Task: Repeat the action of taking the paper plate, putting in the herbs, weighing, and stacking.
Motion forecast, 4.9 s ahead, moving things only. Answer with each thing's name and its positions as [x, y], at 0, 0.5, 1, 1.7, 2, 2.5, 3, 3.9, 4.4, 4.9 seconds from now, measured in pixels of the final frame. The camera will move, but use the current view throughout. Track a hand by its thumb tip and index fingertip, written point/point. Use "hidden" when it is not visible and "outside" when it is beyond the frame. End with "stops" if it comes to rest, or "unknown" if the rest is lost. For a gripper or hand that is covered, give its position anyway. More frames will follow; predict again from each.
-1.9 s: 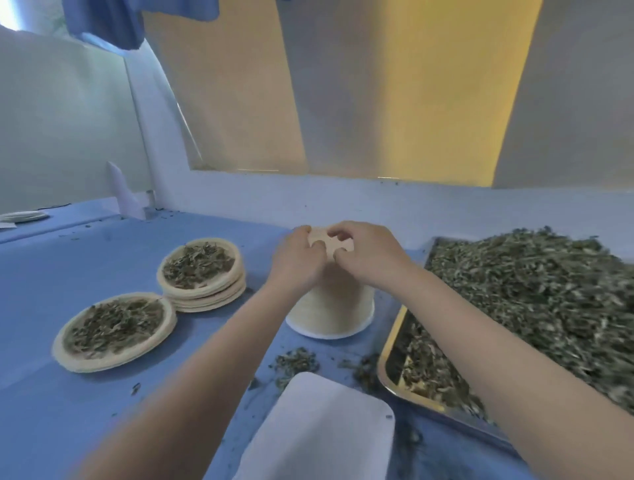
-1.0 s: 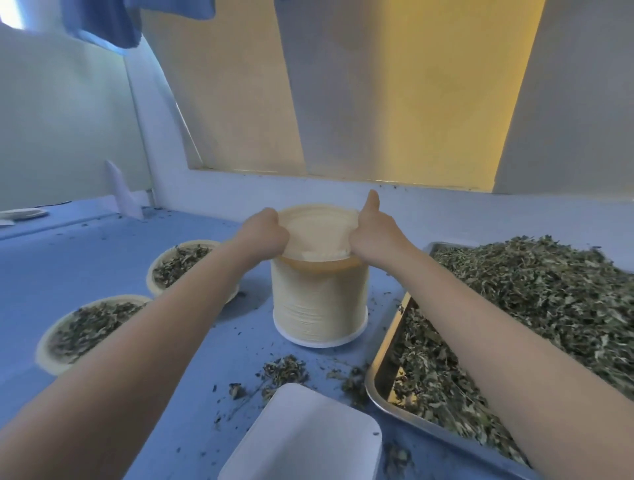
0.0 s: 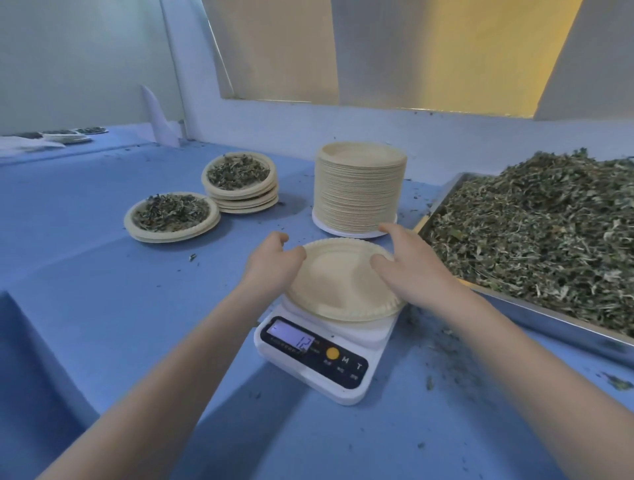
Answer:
beige paper plate: [342, 279] [351, 291] stops
handful of dried herbs: hidden hidden hidden [485, 272] [479, 272] [497, 218] [371, 216] [348, 247] [352, 259] [353, 262]
left hand: [298, 245]/[286, 229] [285, 248]/[278, 234] [422, 230]/[426, 212] [457, 278]/[474, 238] [471, 298]/[478, 230] [483, 244]/[500, 215] [364, 256]/[389, 227] [345, 258]/[348, 208] [338, 238]/[337, 203] [333, 242]/[330, 206]
right hand: [372, 252]/[376, 217] [362, 251]/[360, 227] [421, 236]/[409, 213] [496, 303]/[491, 245] [490, 305]/[484, 233] [493, 243]/[487, 192] [368, 245]/[353, 203] [334, 235]/[324, 208] [325, 210]/[355, 227] [337, 201]/[345, 209]

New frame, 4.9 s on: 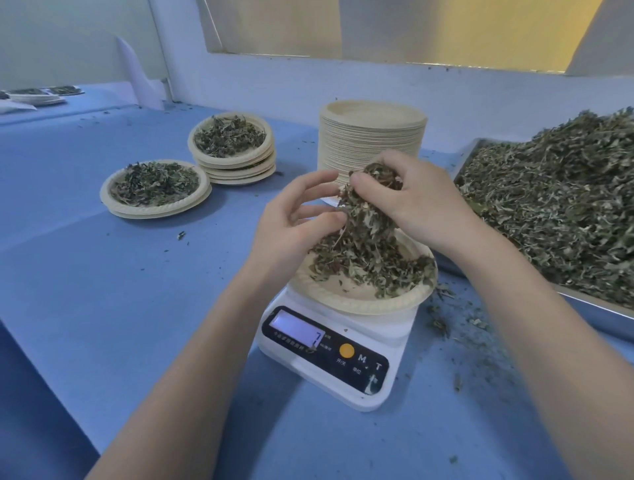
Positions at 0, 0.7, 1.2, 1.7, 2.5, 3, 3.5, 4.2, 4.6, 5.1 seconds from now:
beige paper plate: [363, 273] [363, 273] [363, 273] [356, 270] [264, 190] [147, 164] [161, 189] [153, 178] stops
handful of dried herbs: [369, 242] [371, 260] [371, 260] [371, 260] [259, 182] [144, 157] [161, 183] [153, 175] stops
left hand: [347, 220]/[342, 175] [433, 191]/[444, 162] [420, 190]/[440, 191] [369, 207]/[397, 203] [230, 139]/[227, 131] [109, 134]/[109, 129] [120, 159]/[126, 153] [190, 120]/[188, 95] [334, 91]/[334, 72] [325, 116]/[325, 121]
right hand: [352, 169]/[359, 179] [452, 140]/[462, 157] [448, 196]/[438, 184] [382, 261]/[377, 229] [288, 240]/[257, 165] [160, 189]/[153, 127] [177, 213]/[165, 160] [186, 180]/[178, 110] [331, 113]/[338, 70] [416, 123]/[423, 112]

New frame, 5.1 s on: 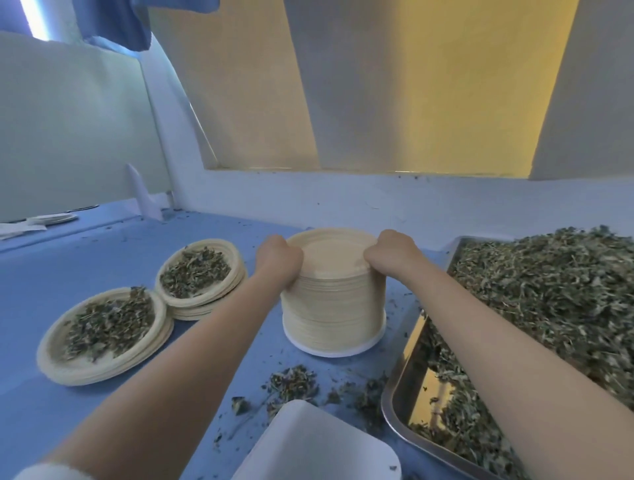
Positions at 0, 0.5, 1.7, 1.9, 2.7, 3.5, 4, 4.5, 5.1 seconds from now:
beige paper plate: [333, 251] [333, 223] [299, 466] [303, 466] outside stops
handful of dried herbs: hidden hidden hidden hidden hidden hidden [553, 420] [536, 434] [403, 341]
left hand: [282, 255]/[285, 257] [279, 233]/[290, 240] [223, 446]/[223, 447] [248, 437]/[243, 388] [225, 410]/[234, 416] [519, 386]/[517, 350] [559, 472]/[521, 373] [518, 468]/[519, 414] [389, 374]/[416, 331]
right hand: [378, 255]/[380, 250] [383, 226]/[377, 228] [368, 441]/[382, 425] [355, 441]/[372, 404] [329, 426]/[346, 391] [494, 442]/[494, 362] outside/[539, 391] outside/[506, 402] [393, 383]/[363, 290]

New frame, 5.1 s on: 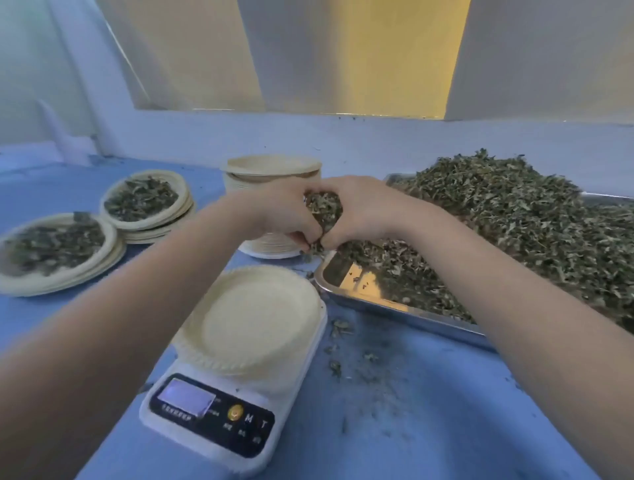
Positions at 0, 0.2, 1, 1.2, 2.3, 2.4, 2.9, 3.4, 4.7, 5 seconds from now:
beige paper plate: [250, 317] [250, 317] [250, 317] [250, 317] [250, 317] [250, 317] [250, 317] [250, 317] [227, 302] [90, 255]
handful of dried herbs: [323, 211] [255, 240] [235, 319] [235, 319] [235, 319] [235, 319] [235, 319] [235, 319] [221, 299] [81, 254]
left hand: [315, 241]/[336, 212] [246, 267]/[270, 239] [188, 264]/[201, 247] [188, 267]/[197, 254] [187, 273]/[199, 262] [186, 273]/[197, 261] [191, 275]/[202, 266] [192, 277]/[204, 265] [195, 261]/[199, 247] [45, 232]/[57, 219]
right hand: [317, 245]/[296, 184] [253, 273]/[227, 232] [217, 296]/[219, 294] [223, 269]/[225, 271] [232, 248]/[222, 240] [228, 244]/[220, 234] [232, 248]/[221, 240] [308, 259]/[314, 247] [260, 360]/[237, 246] [124, 298]/[96, 210]

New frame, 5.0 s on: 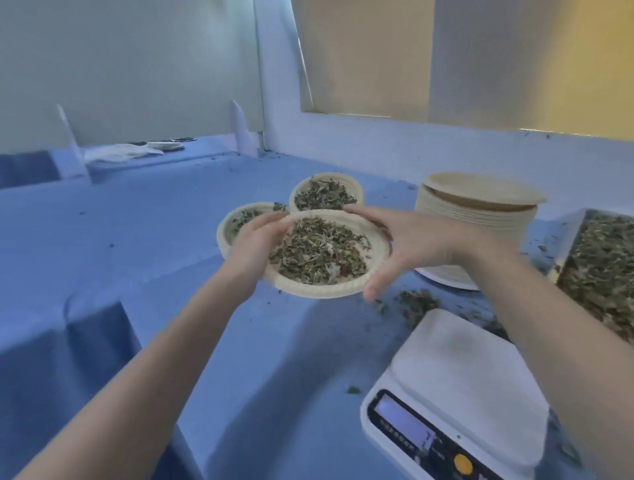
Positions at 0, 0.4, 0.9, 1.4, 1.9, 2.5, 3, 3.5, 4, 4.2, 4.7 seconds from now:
beige paper plate: [325, 252] [258, 220] [259, 228] stops
beige paper plate: [483, 188] [483, 188] [483, 188] [483, 188] [483, 188] [472, 192] [505, 163] [467, 344] [460, 351] [459, 344] [459, 344]
handful of dried herbs: [319, 250] [255, 219] [255, 226] stops
left hand: [287, 224]/[290, 212] [227, 199]/[225, 193] [219, 216]/[227, 207] [228, 186]/[224, 169] [412, 170]/[411, 151] [422, 190]/[426, 185] [429, 158]/[440, 144] [393, 319]/[404, 321] [400, 292]/[372, 269] [403, 290]/[381, 267] [428, 287]/[405, 252]
right hand: [363, 303]/[331, 212] [285, 248]/[281, 191] [278, 249]/[277, 203] [284, 243]/[285, 180] [425, 182]/[422, 137] [529, 195]/[518, 199] [571, 165]/[559, 149] [529, 340]/[509, 289] [492, 306]/[497, 273] [485, 302]/[488, 274] [497, 302]/[501, 272]

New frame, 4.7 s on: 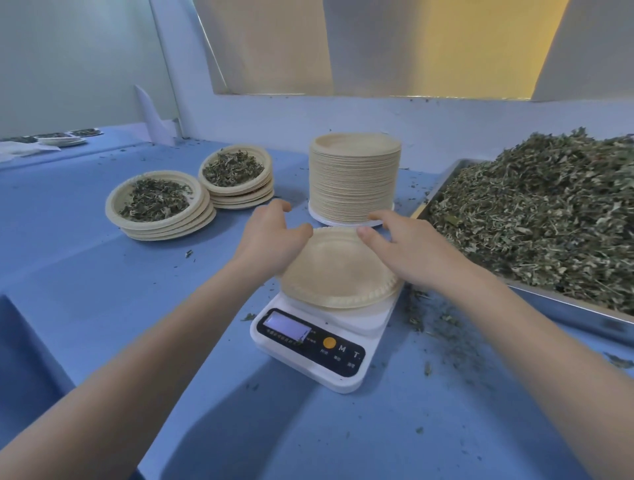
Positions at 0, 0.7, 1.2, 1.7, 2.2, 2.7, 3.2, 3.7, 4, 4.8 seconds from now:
handful of dried herbs: hidden hidden hidden hidden hidden [530, 277] [509, 253] [477, 193] [406, 165] [337, 241]
left hand: [307, 220]/[291, 197] [350, 209]/[346, 188] [307, 208]/[287, 186] [313, 226]/[306, 199] [505, 237]/[504, 220] [551, 295]/[549, 265] [519, 272]/[520, 223] [485, 217]/[503, 175] [403, 187]/[419, 149] [346, 207]/[362, 173]
right hand: [357, 221]/[368, 202] [346, 345]/[348, 244] [340, 346]/[324, 238] [360, 267]/[363, 219] [526, 251]/[531, 210] [543, 302]/[546, 249] [528, 276]/[524, 216] [495, 209]/[487, 178] [415, 170]/[405, 134] [347, 206]/[337, 179]

